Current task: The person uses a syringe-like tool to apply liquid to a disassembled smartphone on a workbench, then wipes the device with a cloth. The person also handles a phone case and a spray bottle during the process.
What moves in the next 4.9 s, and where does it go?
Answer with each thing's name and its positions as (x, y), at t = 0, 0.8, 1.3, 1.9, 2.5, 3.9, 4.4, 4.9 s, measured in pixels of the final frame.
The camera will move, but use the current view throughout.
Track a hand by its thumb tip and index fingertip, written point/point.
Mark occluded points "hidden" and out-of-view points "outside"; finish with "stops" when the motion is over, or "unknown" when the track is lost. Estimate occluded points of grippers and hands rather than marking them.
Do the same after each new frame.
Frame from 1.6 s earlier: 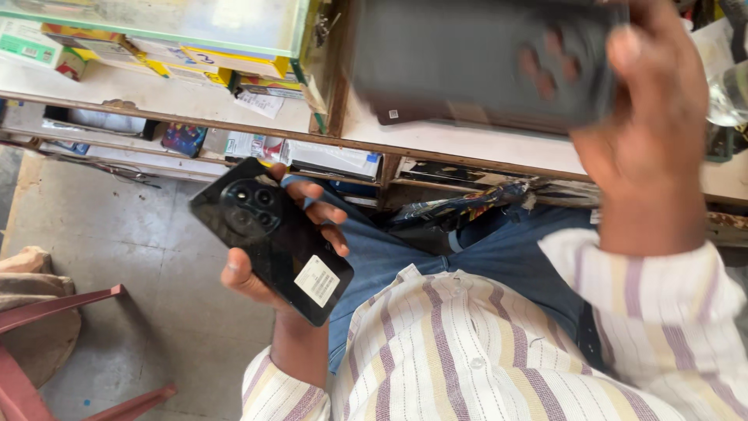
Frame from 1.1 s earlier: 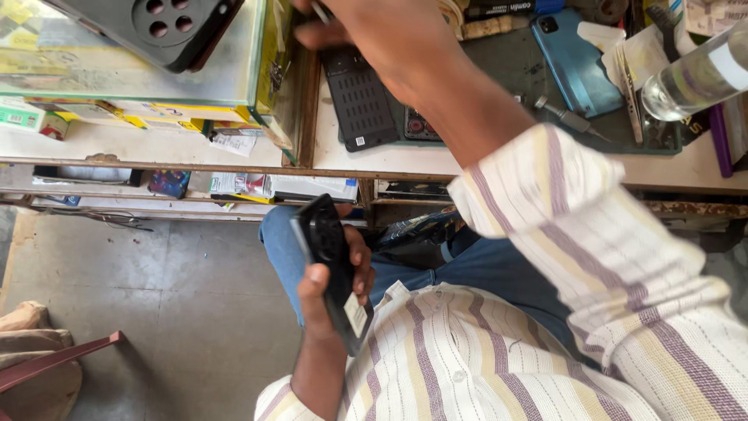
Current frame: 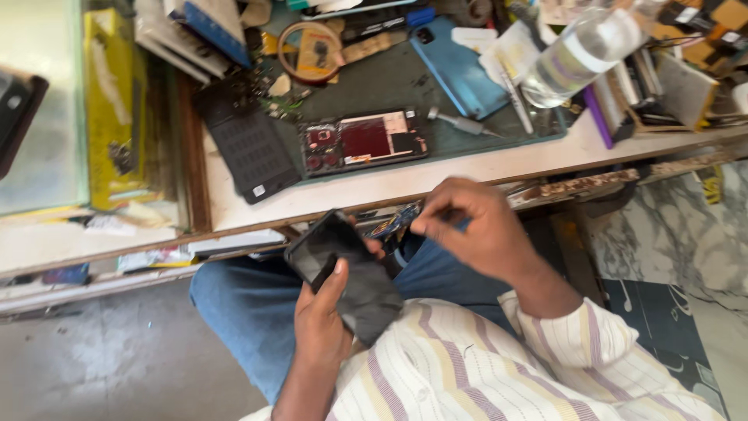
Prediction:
black smartphone: (345, 277) (354, 281) (376, 279) (383, 280) (389, 285) (370, 281) (351, 288) (350, 290)
clear screen protector: (345, 277) (354, 281) (377, 279) (381, 281) (389, 286) (389, 291) (468, 47) (356, 21)
left hand: (341, 263)/(348, 228) (263, 269)/(367, 235) (301, 251)/(395, 246) (325, 244)/(405, 243) (346, 243)/(415, 256) (322, 245)/(392, 251) (298, 257)/(371, 250) (297, 259)/(367, 250)
right hand: (419, 226)/(424, 219) (436, 206)/(425, 197) (355, 218)/(350, 215) (358, 210)/(361, 209) (363, 213)/(375, 211) (413, 249)/(408, 234) (460, 62)/(480, 82) outside

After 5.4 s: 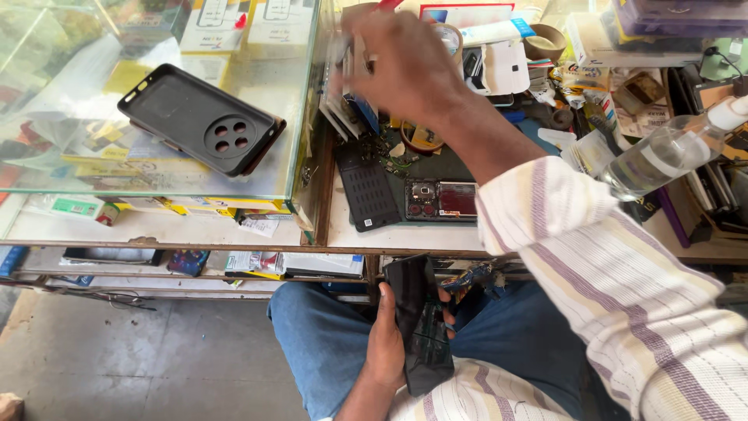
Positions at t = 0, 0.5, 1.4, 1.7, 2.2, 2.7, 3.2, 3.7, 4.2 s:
black smartphone: (418, 324) (422, 302) (547, 299) (539, 303) (504, 257) (471, 216) (479, 217) stops
disassembled smartphone: (450, 200) (450, 200) (462, 196) (458, 195) (462, 164) stops
small gray screwdriver: (539, 199) (539, 199) (539, 199) (539, 199) (539, 199) (539, 199) (539, 199) (544, 200) (564, 186)
left hand: (377, 283)/(441, 293) (377, 267)/(444, 271) (462, 228)/(463, 171) (452, 223)/(455, 166) (458, 191)/(458, 142) (450, 237)/(434, 174) (453, 247)/(430, 179) stops
right hand: (330, 80)/(338, 27) (479, 194)/(443, 146) (550, 351)/(552, 284) (543, 360)/(546, 289) (523, 302)/(526, 226) (499, 254)/(484, 192) (503, 249)/(501, 187) (547, 228)/(551, 205) (562, 200)/(574, 192)

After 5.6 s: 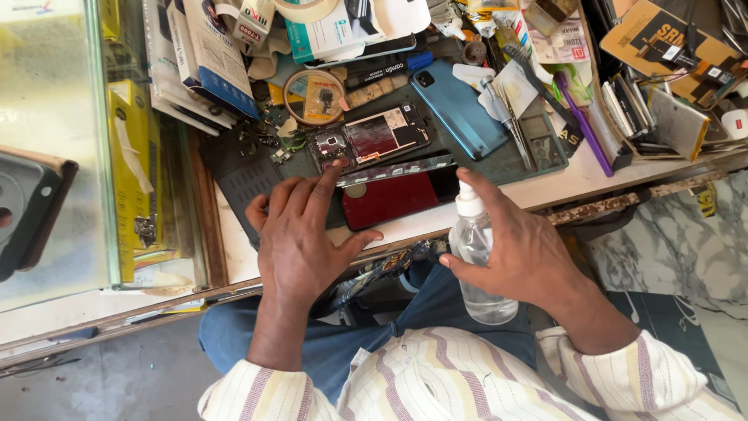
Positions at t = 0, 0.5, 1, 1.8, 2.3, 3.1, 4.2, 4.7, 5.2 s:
clear spray bottle: (480, 257) (469, 262) (473, 253) (650, 199) (622, 104) stops
off-white cleaning cloth: outside outside outside outside outside outside outside outside (406, 10)
left hand: (382, 239)/(335, 162) (379, 238)/(334, 164) (379, 237)/(336, 168) (370, 233)/(328, 182) (372, 228)/(330, 175) (372, 227)/(331, 174) (359, 216)/(333, 183) (358, 216)/(333, 189) (367, 218)/(334, 183)
right hand: (449, 260)/(469, 163) (431, 257)/(442, 171) (436, 254)/(439, 163) (603, 201)/outside (578, 109)/outside (475, 105)/(558, 5) (236, 12)/(234, 5) unknown

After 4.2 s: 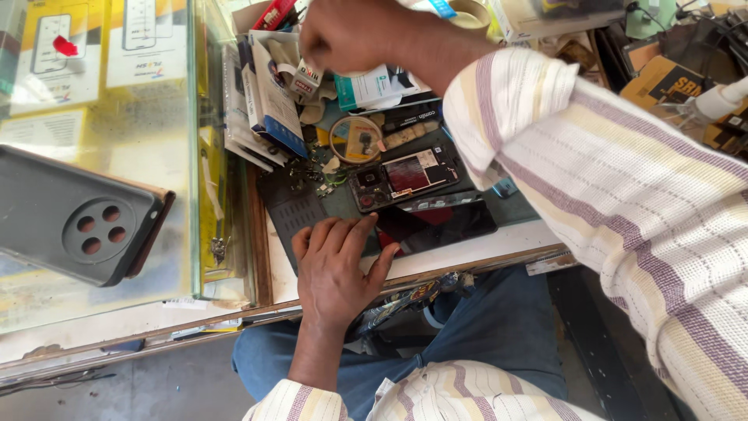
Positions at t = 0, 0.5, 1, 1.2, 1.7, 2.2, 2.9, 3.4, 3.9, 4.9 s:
off-white cleaning cloth: (286, 56) (356, 64) (443, 73) (511, 267) (485, 328) (491, 279) (475, 220) (457, 219) (380, 220) (404, 230)
left hand: (393, 245)/(370, 215) (391, 245)/(370, 221) (401, 248)/(372, 215) (460, 302)/(408, 221) (491, 313)/(468, 303) (471, 301)/(460, 282) (410, 262)/(370, 207) (409, 265)/(369, 211) (408, 263)/(365, 226) (409, 265)/(373, 218)

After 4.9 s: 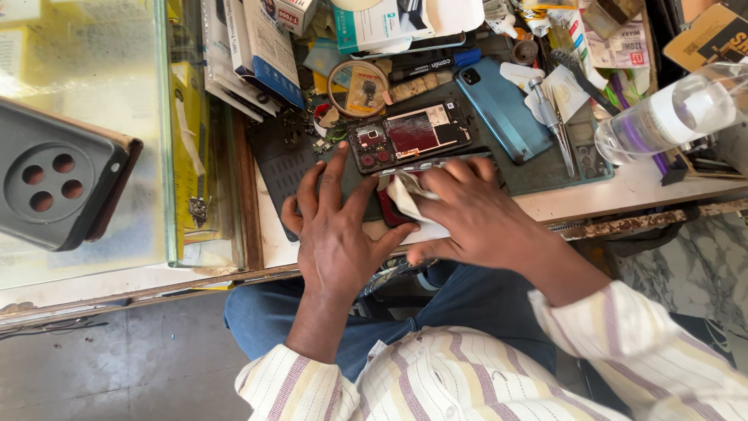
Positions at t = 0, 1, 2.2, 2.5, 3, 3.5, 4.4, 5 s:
off-white cleaning cloth: (408, 194) (404, 225) (489, 157) (419, 178) (477, 157) (445, 168) (383, 199) (478, 199)
left hand: (411, 233)/(375, 180) (395, 236)/(371, 180) (415, 230)/(369, 186) (409, 232)/(368, 187) (413, 230)/(369, 186) (413, 231)/(367, 186) (403, 227)/(366, 180) (415, 231)/(372, 182)
right hand: (413, 270)/(427, 217) (420, 291)/(413, 235) (468, 221)/(494, 170) (406, 263)/(419, 181) (444, 225)/(481, 168) (421, 236)/(448, 172) (386, 289)/(406, 215) (454, 279)/(488, 224)

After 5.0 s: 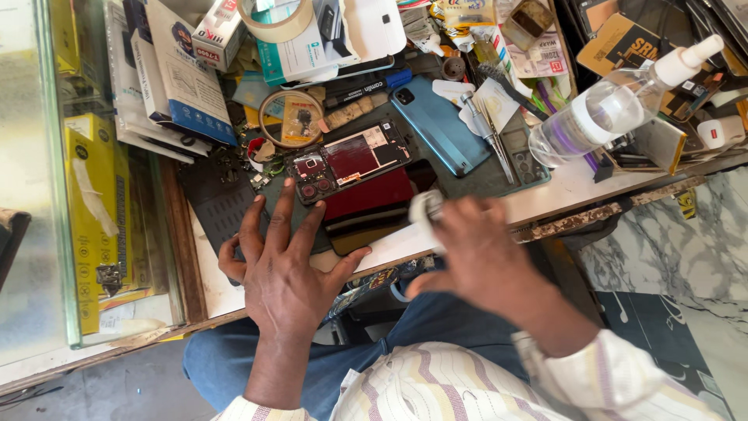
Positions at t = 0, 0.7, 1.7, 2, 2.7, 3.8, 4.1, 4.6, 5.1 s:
off-white cleaning cloth: (427, 215) (445, 208) (449, 202) (440, 201) (434, 206) (449, 197) (478, 186) (470, 260) (456, 322)
left hand: (367, 256)/(317, 212) (366, 255)/(317, 211) (365, 256)/(317, 211) (365, 255)/(317, 209) (368, 254)/(318, 211) (368, 258)/(318, 212) (368, 256)/(317, 209) (390, 287)/(361, 250) (431, 331)/(420, 313)
right hand: (411, 300)/(440, 238) (443, 240)/(452, 238) (446, 223)/(450, 214) (439, 217)/(442, 210) (439, 218)/(445, 211) (449, 216)/(446, 206) (479, 208)/(481, 194) (469, 285)/(462, 271) (465, 313)/(456, 309)

